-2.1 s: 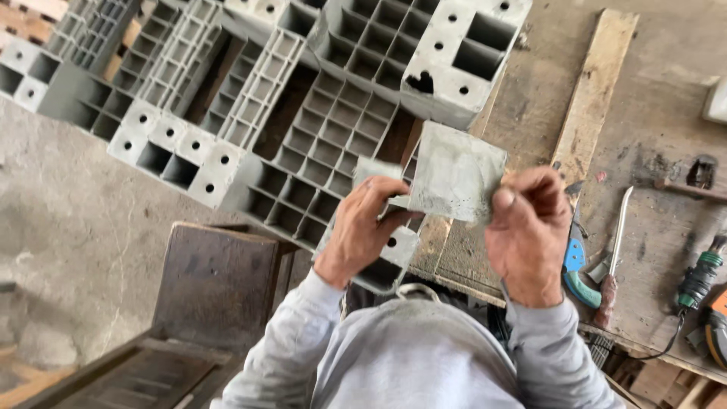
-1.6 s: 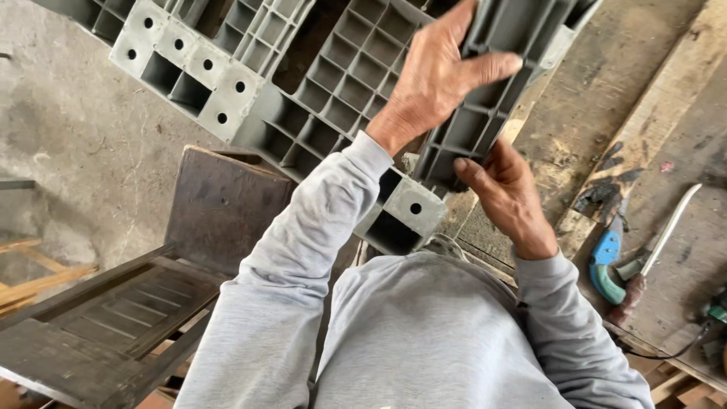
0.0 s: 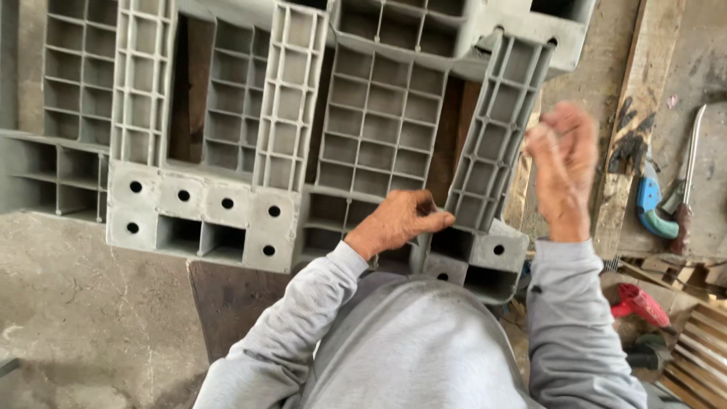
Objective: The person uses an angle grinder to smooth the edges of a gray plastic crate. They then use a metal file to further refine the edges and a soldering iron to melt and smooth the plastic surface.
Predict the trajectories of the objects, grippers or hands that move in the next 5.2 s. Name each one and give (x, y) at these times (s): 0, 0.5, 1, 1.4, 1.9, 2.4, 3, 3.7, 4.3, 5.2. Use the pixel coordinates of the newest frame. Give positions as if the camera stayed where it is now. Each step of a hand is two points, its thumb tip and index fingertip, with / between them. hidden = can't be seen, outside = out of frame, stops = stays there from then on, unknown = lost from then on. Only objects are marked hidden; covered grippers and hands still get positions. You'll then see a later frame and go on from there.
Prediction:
gray ribbed plastic beam: (495, 131) (492, 134) (494, 110) (494, 107) (494, 122) (485, 97) (492, 111) (485, 115) (490, 113) (510, 118)
curved metal blade tool with brown handle: (688, 182) (688, 182) (688, 182) (688, 182) (688, 182) (688, 182) (688, 182) (688, 182) (688, 182) (654, 190)
left hand: (450, 219)/(429, 221) (453, 82)/(448, 61) (466, 67)/(474, 40) (461, 59)/(467, 30) (451, 72)/(442, 77) (473, 170)/(439, 202) (473, 171)/(448, 193) (468, 175)/(434, 196) (469, 182)/(451, 187) (552, 121)/(511, 84)
right hand: (533, 129)/(559, 104) (528, 53)/(518, 55) (517, 43)/(511, 42) (502, 53)/(506, 42) (541, 63)/(552, 41) (493, 188)/(498, 194) (498, 184)/(493, 199) (492, 189)/(494, 205) (481, 192)/(483, 198) (662, 238)/(665, 231)

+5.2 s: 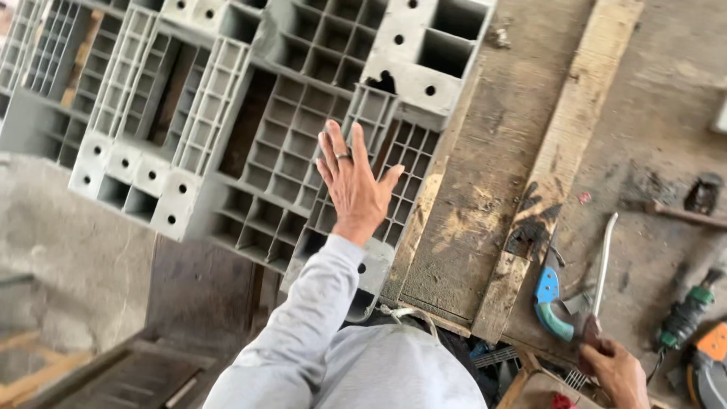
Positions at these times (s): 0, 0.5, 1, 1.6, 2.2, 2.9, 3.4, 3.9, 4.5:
gray ribbed plastic beam: (353, 153) (359, 146) (360, 138) (362, 141) (356, 132) (357, 155) (366, 162) (369, 152) (359, 148)
curved metal blade tool with brown handle: (599, 293) (501, 190) (429, 139) (421, 134) (442, 183) (386, 280) (342, 288) (346, 292) (347, 283)
left hand: (399, 167)/(352, 125) (384, 152)/(337, 125) (389, 146)/(347, 131) (391, 148)/(351, 139) (347, 134)/(356, 130) (345, 184)/(360, 169) (355, 180)/(365, 160) (360, 177)/(357, 157) (358, 173)/(336, 180)
right hand: (580, 342)/(595, 339) (493, 243)/(506, 222) (438, 177)/(440, 152) (427, 167)/(430, 138) (454, 237)/(456, 214) (384, 343)/(395, 314) (310, 339)/(328, 320) (302, 343)/(324, 325) (303, 337)/(321, 317)

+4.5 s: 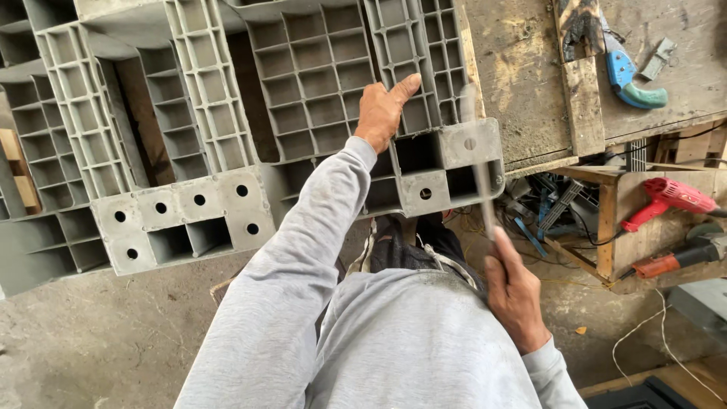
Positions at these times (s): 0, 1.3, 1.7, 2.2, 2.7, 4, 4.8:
curved metal blade tool with brown handle: (484, 191) (502, 186) (463, 177) (457, 177) (477, 196) (476, 206) (471, 208)
left hand: (419, 81)/(391, 110) (418, 86)/(390, 117) (410, 118)/(392, 131) (411, 119)/(394, 136) (387, 92)/(386, 113) (401, 85)/(400, 113) (408, 91)/(405, 117)
right hand: (486, 263)/(494, 231) (509, 254)/(509, 215) (482, 208)/(470, 176) (475, 207)/(464, 175) (495, 261)/(500, 226) (494, 262)/(499, 229) (485, 269)/(491, 235)

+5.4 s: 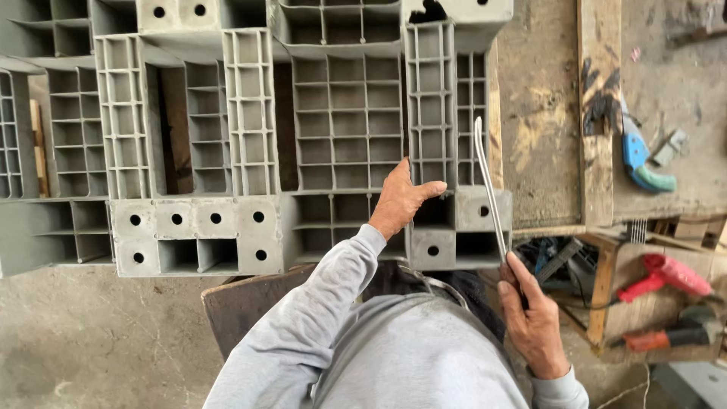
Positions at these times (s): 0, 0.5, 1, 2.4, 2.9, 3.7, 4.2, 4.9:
gray ribbed plastic beam: (431, 108) (423, 109) (416, 90) (427, 101) (434, 100) (429, 105) (430, 122) (423, 113)
curved metal blade tool with brown handle: (495, 218) (503, 51) (490, 41) (475, 66) (477, 68) (511, 24) (498, 93) (468, 65)
left hand: (447, 179)/(412, 159) (455, 82)/(388, 70) (448, 69)/(388, 67) (442, 52)/(420, 78) (446, 52)/(421, 74) (421, 37)/(408, 81) (384, 42)/(401, 69) (452, 141)/(391, 119)
right hand: (503, 286)/(511, 255) (552, 97)/(543, 63) (547, 69)/(529, 43) (527, 81)/(510, 59) (523, 81)/(503, 62) (557, 60)/(545, 36) (552, 121)/(537, 103) (517, 95)/(500, 73)

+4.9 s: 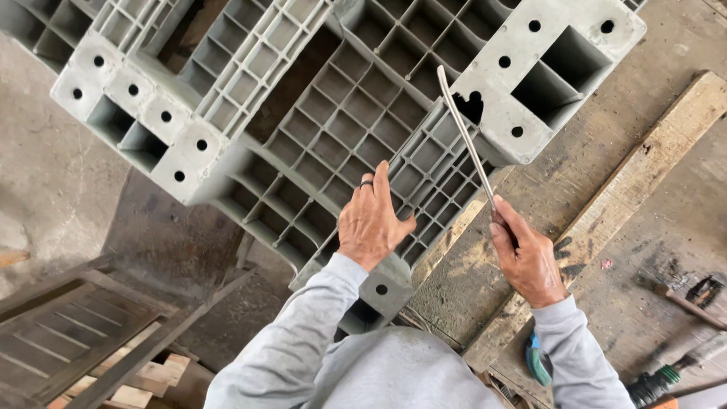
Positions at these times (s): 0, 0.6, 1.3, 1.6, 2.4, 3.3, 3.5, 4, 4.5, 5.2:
gray ribbed plastic beam: (409, 176) (407, 181) (388, 176) (384, 176) (392, 175) (398, 168) (393, 179) (421, 178) (429, 170) (427, 142)
curved metal blade tool with brown handle: (479, 168) (466, 260) (372, 281) (349, 276) (352, 291) (388, 290) (415, 274) (476, 192) (472, 172) (512, 211)
left hand: (413, 216)/(379, 160) (383, 191)/(387, 191) (333, 210)/(351, 200) (333, 229)/(354, 196) (352, 205)/(349, 209) (354, 198)/(358, 188) (392, 193)/(372, 135) (446, 197)/(408, 130) (449, 190)/(406, 128) (460, 85)/(457, 84)
right hand: (493, 227)/(497, 197) (437, 318)/(455, 290) (348, 336)/(370, 316) (324, 327)/(345, 306) (320, 338)/(342, 322) (346, 341)/(373, 321) (380, 332)/(405, 311) (478, 262)/(491, 228) (488, 233)/(495, 200) (495, 249)/(495, 244)

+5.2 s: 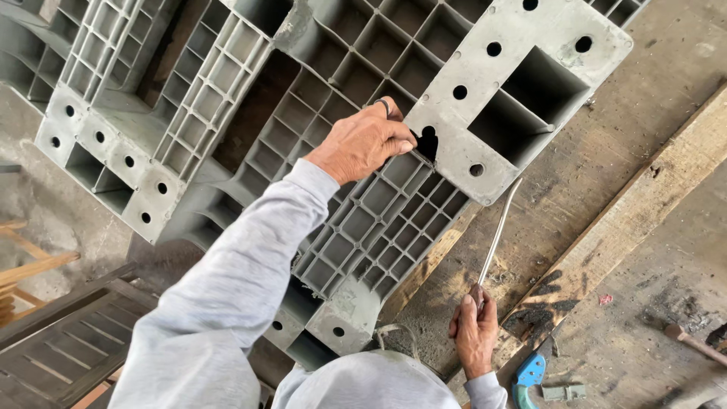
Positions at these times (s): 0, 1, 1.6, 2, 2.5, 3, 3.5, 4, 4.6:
gray ribbed plastic beam: (369, 218) (371, 230) (371, 230) (381, 226) (368, 234) (367, 251) (344, 238) stops
curved metal blade tool with brown handle: (488, 259) (498, 266) (490, 271) (473, 277) stops
left hand: (411, 150)/(412, 145) (352, 232)/(356, 197) (286, 256)/(304, 247) (311, 258)/(320, 253) (304, 281)/(314, 269) (294, 331)/(305, 281) outside outside outside/(690, 372)
right hand: (468, 300)/(471, 291) (469, 303)/(473, 299) (443, 308)/(467, 303) (369, 313)/(375, 309) (333, 285)/(354, 295) (325, 308)/(343, 308) outside outside outside

